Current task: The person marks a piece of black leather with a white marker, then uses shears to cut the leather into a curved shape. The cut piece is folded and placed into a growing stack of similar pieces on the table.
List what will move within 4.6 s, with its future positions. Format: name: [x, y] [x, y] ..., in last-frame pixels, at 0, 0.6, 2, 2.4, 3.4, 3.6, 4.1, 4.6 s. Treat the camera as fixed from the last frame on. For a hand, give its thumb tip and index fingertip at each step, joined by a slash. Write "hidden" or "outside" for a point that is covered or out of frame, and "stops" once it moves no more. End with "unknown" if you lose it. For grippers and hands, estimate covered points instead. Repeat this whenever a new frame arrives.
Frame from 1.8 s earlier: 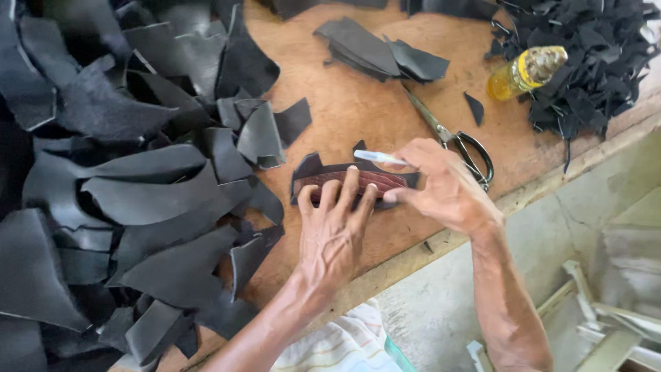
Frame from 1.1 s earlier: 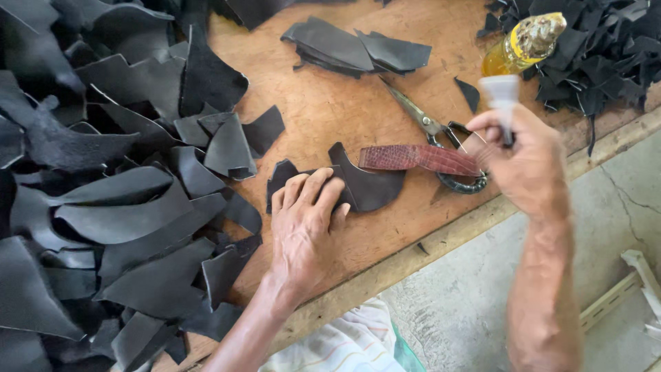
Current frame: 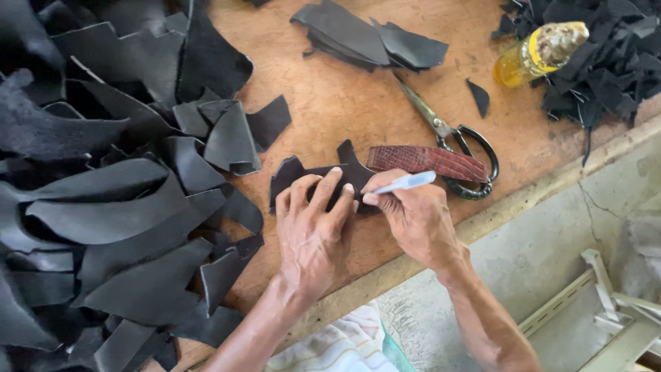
white marker pen: [401, 184] [403, 173] [320, 93] stops
reddish-brown textured template strip: [428, 161] [428, 161] [395, 145] [366, 138] stops
black-handled metal shears: [448, 134] [448, 134] [448, 134] [442, 133] [411, 171] [431, 167] [427, 164] [426, 204]
curved black leather piece: [357, 176] [357, 176] [357, 176] [371, 189] [293, 128] [298, 126] [307, 127] [328, 137]
right hand: [368, 190]/[370, 183] [364, 179]/[368, 174] [395, 165]/[401, 127] [414, 149]/[420, 125] [391, 192]/[402, 188] [400, 189]/[406, 186] [398, 187]/[405, 183] [403, 228]/[409, 231]

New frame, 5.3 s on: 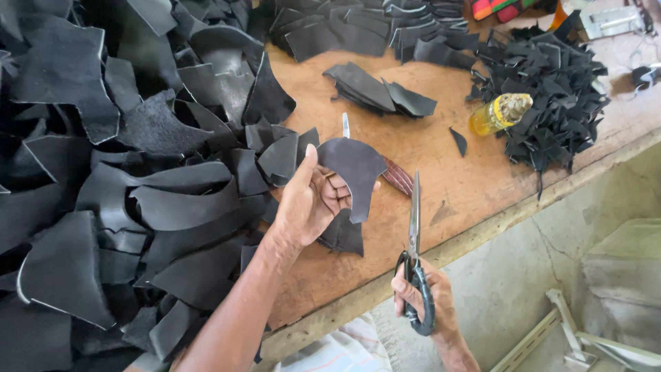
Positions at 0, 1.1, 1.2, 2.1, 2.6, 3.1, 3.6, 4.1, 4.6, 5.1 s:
black-handled metal shears: [413, 260] [461, 255] [445, 260] [467, 259] [473, 258] [478, 258] [464, 255] [453, 256] [429, 260] [435, 252]
curved black leather piece: [355, 167] [409, 170] [397, 155] [414, 207] [424, 209] [426, 207] [385, 236] [388, 222] [406, 166] [422, 158]
left hand: [311, 151]/[355, 163] [400, 178]/[401, 173] [390, 162]/[387, 158] [406, 188]/[410, 197] [425, 185]/[413, 199] [416, 203]/[434, 199] [385, 232]/[391, 235] [383, 218]/[395, 219] [400, 172]/[411, 154] [421, 163]/[428, 149]
right hand: [396, 280]/[400, 284] [429, 277]/[432, 269] [418, 282]/[421, 275] [434, 283]/[438, 273] [439, 282]/[443, 272] [443, 281]/[448, 272] [433, 277]/[439, 270] [422, 281]/[428, 273] [413, 287]/[412, 274] [414, 274]/[418, 266]

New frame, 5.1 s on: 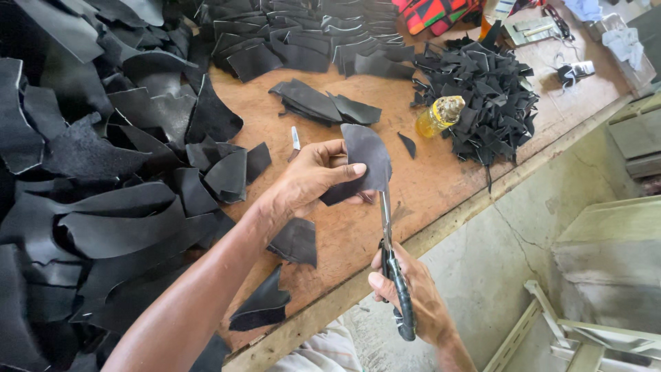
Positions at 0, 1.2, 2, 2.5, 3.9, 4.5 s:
black-handled metal shears: [389, 253] [388, 244] stops
curved black leather piece: [365, 163] [365, 159] [364, 163] [367, 169] [362, 186] [363, 198]
left hand: [363, 168]/[370, 155] [366, 167]/[369, 145] [367, 172]/[374, 154] [369, 179]/[376, 167] [364, 165]/[368, 164] [368, 181]/[375, 178]
right hand: [371, 277]/[377, 269] [372, 262]/[381, 271] [374, 262]/[383, 269] [376, 261]/[386, 269] [375, 260]/[386, 267] [376, 267]/[383, 272]

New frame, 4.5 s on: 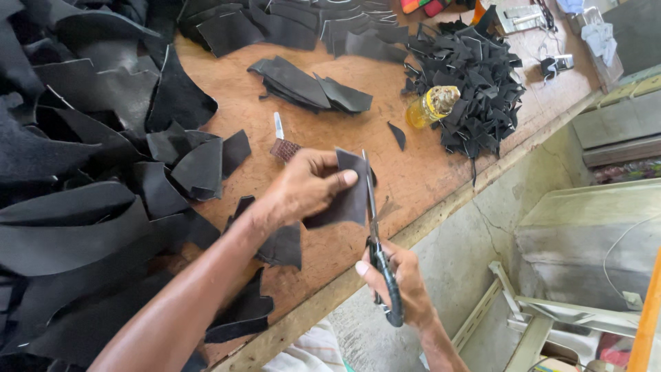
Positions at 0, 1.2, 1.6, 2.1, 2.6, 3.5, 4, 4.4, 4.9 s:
black-handled metal shears: [374, 240] [381, 257] [380, 258] [383, 250] [379, 237] [380, 238] [381, 255] [378, 258] [404, 255]
curved black leather piece: [348, 193] [340, 211] [339, 210] [343, 209] [360, 199] [360, 202] [344, 209] [337, 213] [342, 176]
left hand: [354, 175]/[361, 172] [346, 221]/[351, 222] [344, 226]/[349, 223] [350, 205]/[358, 204] [366, 190]/[373, 185] [368, 196]/[375, 192] [353, 214]/[359, 213] [348, 216]/[354, 213] [331, 172]/[332, 154]
right hand: [359, 266]/[366, 271] [377, 298]/[376, 278] [375, 297]/[377, 282] [372, 288]/[374, 271] [361, 263]/[361, 253] [361, 265]/[365, 263] [372, 290]/[378, 278] [373, 292]/[383, 293] [384, 287]/[382, 270]

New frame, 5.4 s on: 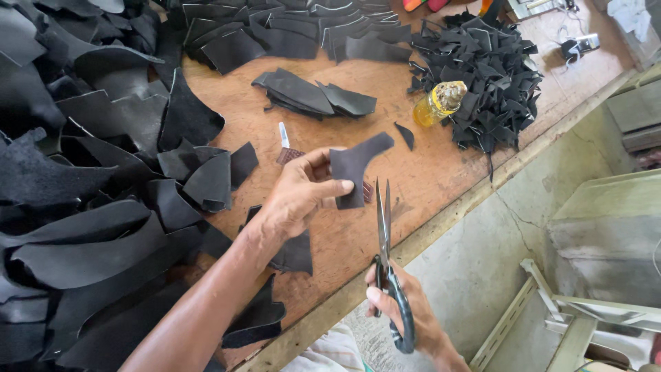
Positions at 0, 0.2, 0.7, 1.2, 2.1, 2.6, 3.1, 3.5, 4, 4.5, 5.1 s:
black-handled metal shears: [385, 263] [383, 248] [383, 247] [387, 247] [392, 267] [391, 265] [393, 267] [394, 269] [391, 263] [392, 265] [411, 180]
curved black leather piece: [353, 168] [368, 183] [372, 193] [379, 202] [351, 203] [347, 203] [344, 204] [343, 205] [346, 212] [338, 210] [373, 221]
left hand: [348, 185]/[348, 160] [359, 190]/[362, 173] [364, 197]/[367, 182] [369, 202]/[376, 201] [358, 208]/[359, 209] [360, 208]/[361, 209] [361, 208]/[360, 212] [361, 208]/[361, 211] [363, 212]/[362, 219] [363, 209]/[362, 216] [362, 210]/[355, 195]
right hand: [369, 292]/[370, 284] [367, 275]/[368, 269] [367, 269]/[372, 272] [370, 267]/[375, 269] [383, 307]/[388, 296] [384, 302]/[389, 296] [386, 302]/[392, 302] [385, 302]/[392, 306] [384, 297]/[391, 295] [383, 294]/[393, 299] [379, 222]/[389, 201]

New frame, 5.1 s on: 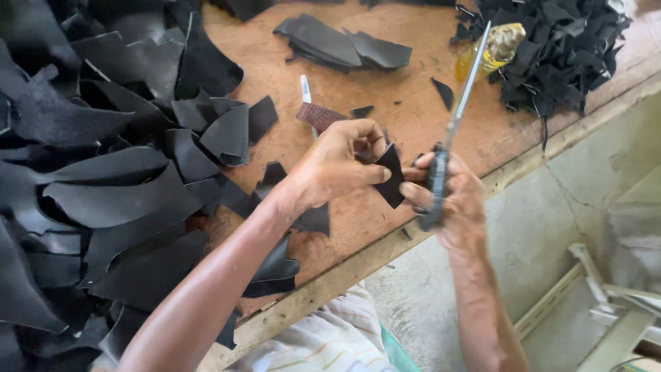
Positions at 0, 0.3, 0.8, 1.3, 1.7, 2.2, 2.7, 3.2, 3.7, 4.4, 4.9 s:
black-handled metal shears: [447, 143] [417, 148] [391, 166] [389, 168] [389, 169] [365, 174] [369, 176] [409, 178] [378, 249] [380, 258] [364, 252]
curved black leather piece: [389, 176] [401, 191] [389, 202] [356, 213] stops
black leather piece with a tab: [294, 204] [294, 204] [294, 204] [294, 204] [294, 204] [294, 204] [296, 199] [309, 204] [310, 207] [331, 221] [317, 228]
pointed black leather scrap: [274, 272] [274, 272] [274, 272] [244, 269] [227, 264] [217, 264] stops
left hand: [388, 173]/[382, 157] [329, 191]/[318, 182] [286, 264]/[269, 239] [241, 288]/[246, 256] [233, 291]/[232, 246] [291, 288]/[280, 259] [305, 244]/[296, 218] [314, 226]/[292, 185] [320, 207]/[307, 177] [337, 220]/[329, 183] [323, 227]/[320, 194]
right hand: [408, 189]/[421, 166] [391, 191]/[402, 171] [384, 206]/[394, 195] [386, 210]/[391, 192] [386, 209]/[392, 192] [373, 210]/[376, 192] [372, 211]/[380, 196] [393, 214]/[405, 205] [369, 299]/[378, 277] [365, 286]/[373, 268] [352, 279]/[363, 269]

